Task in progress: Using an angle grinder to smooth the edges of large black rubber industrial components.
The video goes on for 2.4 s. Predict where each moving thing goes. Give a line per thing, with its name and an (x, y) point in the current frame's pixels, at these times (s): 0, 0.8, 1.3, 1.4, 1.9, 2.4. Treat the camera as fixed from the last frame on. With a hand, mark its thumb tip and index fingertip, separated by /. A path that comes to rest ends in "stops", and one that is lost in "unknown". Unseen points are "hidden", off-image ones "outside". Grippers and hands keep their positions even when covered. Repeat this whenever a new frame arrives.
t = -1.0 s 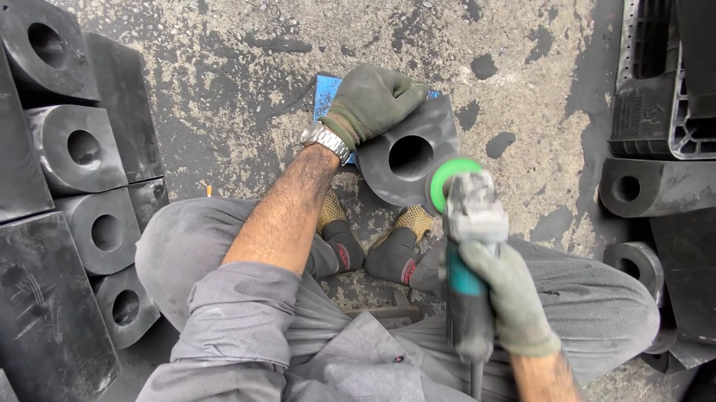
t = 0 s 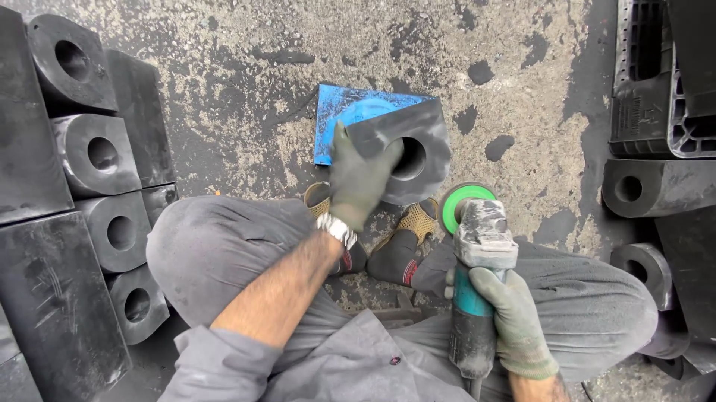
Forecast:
black rubber block with round bore: (403, 153) (401, 143) stops
teal angle grinder with green disc: (477, 274) (406, 271) (427, 266) (410, 273) (416, 268) (425, 266)
left hand: (391, 131)/(333, 111) (386, 144)/(393, 75) stops
right hand: (480, 271)/(462, 260) (394, 281)/(387, 268) (424, 266)/(414, 260) (404, 283)/(396, 275) (411, 276)/(404, 267) (419, 272)/(408, 264)

